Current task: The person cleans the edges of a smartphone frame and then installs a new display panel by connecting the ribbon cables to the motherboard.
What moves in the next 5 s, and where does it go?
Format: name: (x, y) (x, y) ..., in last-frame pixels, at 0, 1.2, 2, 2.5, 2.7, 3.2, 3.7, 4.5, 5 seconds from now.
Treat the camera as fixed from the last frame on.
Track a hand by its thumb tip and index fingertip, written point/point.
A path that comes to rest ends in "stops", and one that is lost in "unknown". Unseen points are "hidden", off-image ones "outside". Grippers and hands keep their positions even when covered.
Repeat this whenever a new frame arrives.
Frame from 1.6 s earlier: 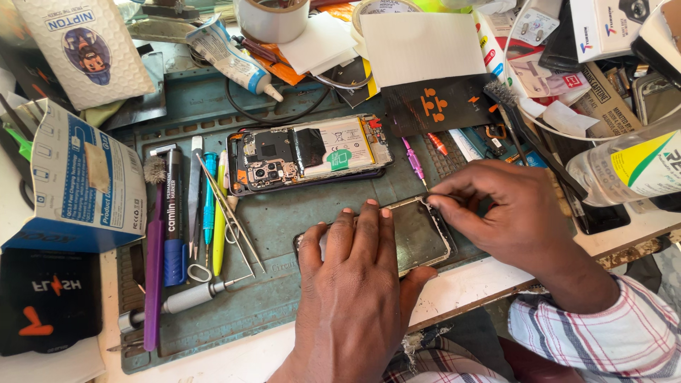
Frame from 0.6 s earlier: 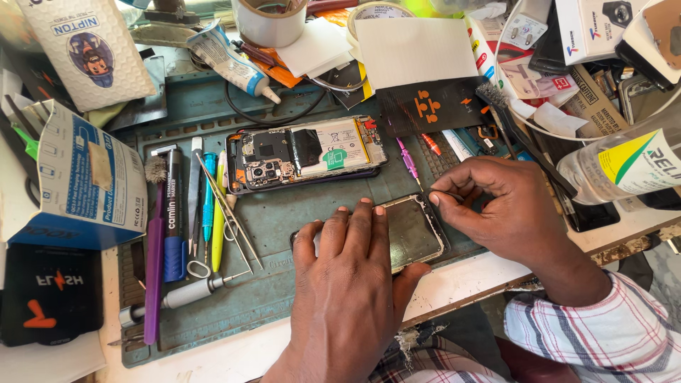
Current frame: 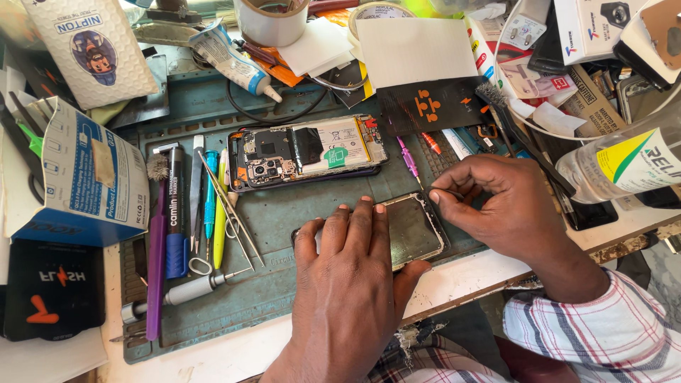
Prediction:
smartphone frame with dark patch: (372, 235) (371, 235) (372, 238) (373, 240) (375, 240) (376, 241) (379, 241) (377, 254) (377, 254)
left hand: (422, 265)/(374, 208) (424, 268)/(374, 209) (424, 266)/(373, 208) (419, 265)/(380, 207) (421, 267)/(381, 209) (421, 269)/(378, 213) (424, 270)/(377, 213) (431, 356)/(407, 316) (447, 353)/(404, 266)
right hand: (434, 199)/(438, 191) (431, 198)/(436, 188) (439, 192)/(444, 184) (430, 199)/(430, 185) (431, 197)/(432, 184) (449, 200)/(423, 184) (453, 198)/(439, 194) (467, 269)/(468, 269) (461, 196)/(442, 178)

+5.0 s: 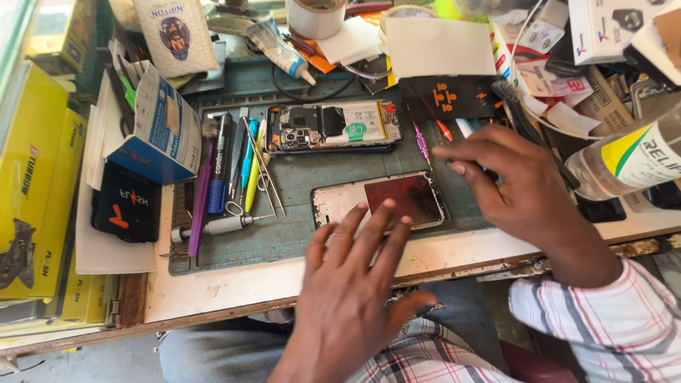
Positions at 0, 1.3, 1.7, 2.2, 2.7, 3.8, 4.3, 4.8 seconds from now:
small razor blade: hidden (395, 172) (381, 174) (390, 173) (389, 173) (367, 177) (339, 183) (321, 183)
left hand: (433, 297)/(400, 217) (417, 289)/(402, 200) (415, 291)/(402, 203) (419, 290)/(403, 200) (419, 292)/(403, 203) (418, 293)/(401, 205) (419, 288)/(406, 210) (417, 287)/(402, 209)
right hand: (458, 166)/(440, 147) (402, 176)/(404, 167) (387, 178)/(391, 170) (401, 178)/(402, 170) (399, 180)/(399, 169) (375, 181)/(376, 171) (348, 188)/(350, 176) (328, 190)/(335, 180)

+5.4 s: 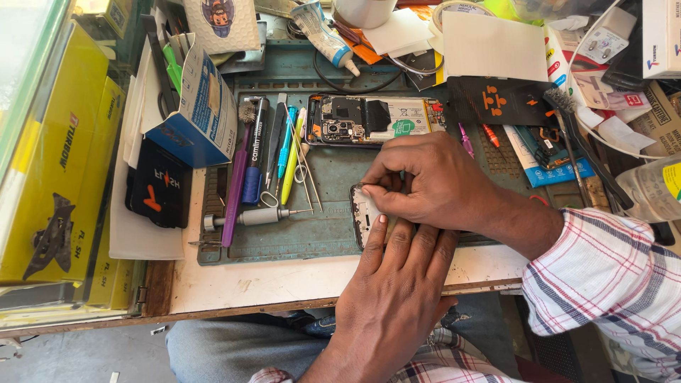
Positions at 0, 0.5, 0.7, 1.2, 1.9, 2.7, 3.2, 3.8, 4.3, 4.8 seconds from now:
small razor blade: (359, 186) (355, 195) (360, 188) (359, 203) (362, 216) (358, 224) (359, 233) hidden hidden hidden
left hand: (451, 305)/(445, 225) (450, 305)/(444, 226) (452, 306)/(443, 228) (453, 307)/(442, 231) (454, 316)/(446, 250) (380, 264)/(339, 185) (377, 255)/(339, 186) (386, 257)/(336, 187) stops
right hand: (368, 196)/(372, 187) (364, 204)/(367, 194) (367, 193)/(375, 186) (369, 212)/(370, 201) (378, 219)/(374, 206) (373, 230)/(373, 219) (374, 243)/(372, 230) (381, 245)/(370, 240) (382, 247)/(366, 237) (397, 235)/(379, 240)

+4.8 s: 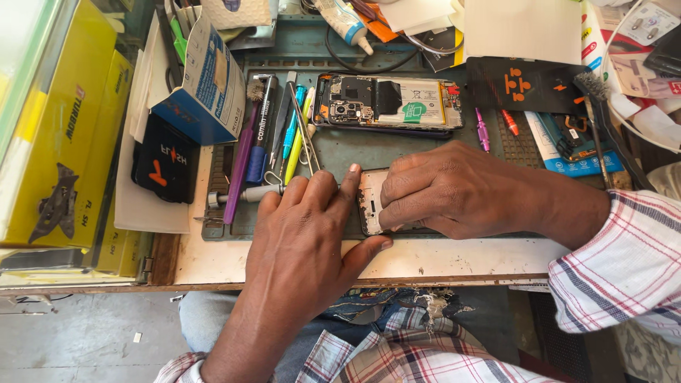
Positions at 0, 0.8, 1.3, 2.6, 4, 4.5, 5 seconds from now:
smartphone frame with dark patch: (424, 198) (424, 198) (430, 197) (425, 201) (437, 197) (438, 200) (440, 164)
small razor blade: hidden hidden hidden (489, 226) (494, 261) (531, 252) (603, 237)
left hand: (390, 246)/(350, 167) (381, 238)/(351, 167) (383, 237)/(356, 162) (383, 243)/(355, 167) (435, 231)/(413, 143) (425, 233)/(423, 169) (403, 185)/(392, 159)
right hand: (406, 223)/(387, 226) (467, 212)/(438, 217) (542, 208)/(493, 210) (503, 232)/(503, 222) (480, 280)/(488, 262) (523, 255)/(528, 243) (577, 222)/(570, 222)

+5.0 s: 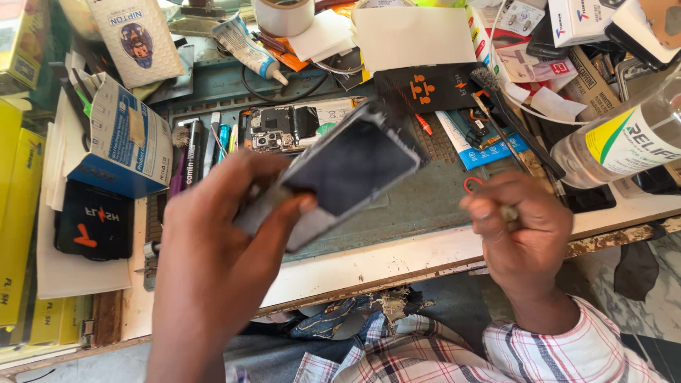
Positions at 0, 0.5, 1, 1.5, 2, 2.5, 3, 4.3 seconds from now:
smartphone frame with dark patch: (330, 179) (326, 312) (383, 236) (399, 245) (401, 265) (390, 203) (368, 207) (371, 209)
small razor blade: (504, 213) (460, 242) (485, 235) (473, 203) (462, 172) stops
left hand: (302, 204)/(287, 182) (326, 335)/(313, 266) (373, 238)/(362, 202) (381, 262)/(365, 207) (389, 296)/(360, 236) (380, 354)/(377, 290) outside (164, 144)/(106, 122)
right hand: (473, 205)/(474, 205) (421, 230)/(426, 219) (443, 214)/(441, 205) (472, 169)/(459, 132) (476, 277)/(449, 245) (437, 191)/(410, 175) (398, 190)/(378, 170) (422, 259)/(394, 171)

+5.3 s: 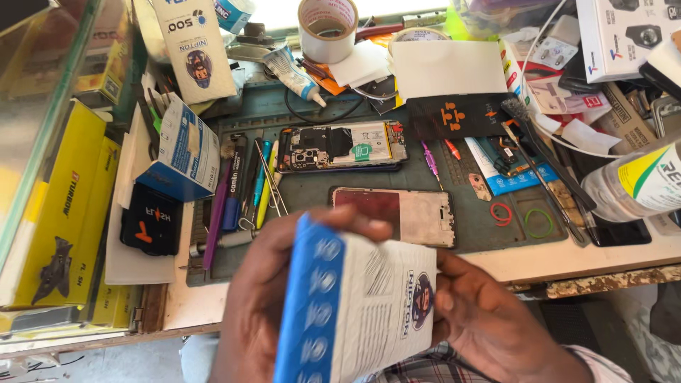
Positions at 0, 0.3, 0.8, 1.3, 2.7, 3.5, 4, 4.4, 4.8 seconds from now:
white and blue Nipton padded sleeve: (356, 303) (326, 268) (159, 68) (267, 97) (256, 94) stops
new display panel with blue film: hidden (433, 302) (473, 213) (473, 202) (343, 102) (345, 101) (341, 97) (341, 97) (349, 101)
left hand: (279, 321)/(340, 212) (277, 354)/(318, 148) (248, 132)/(106, 53) (358, 136)/(336, 35) (332, 85)/(371, 73) (324, 85)/(371, 75) (320, 83)/(361, 61) (325, 83)/(367, 64) (333, 85)/(375, 69)
right hand: (448, 297)/(408, 261) (446, 292)/(408, 257) (532, 254)/(523, 220) (527, 236)/(523, 204) (370, 182)/(376, 128) (365, 182)/(376, 137) (375, 173)/(381, 117) (377, 153)/(376, 126) (377, 158)/(380, 141)

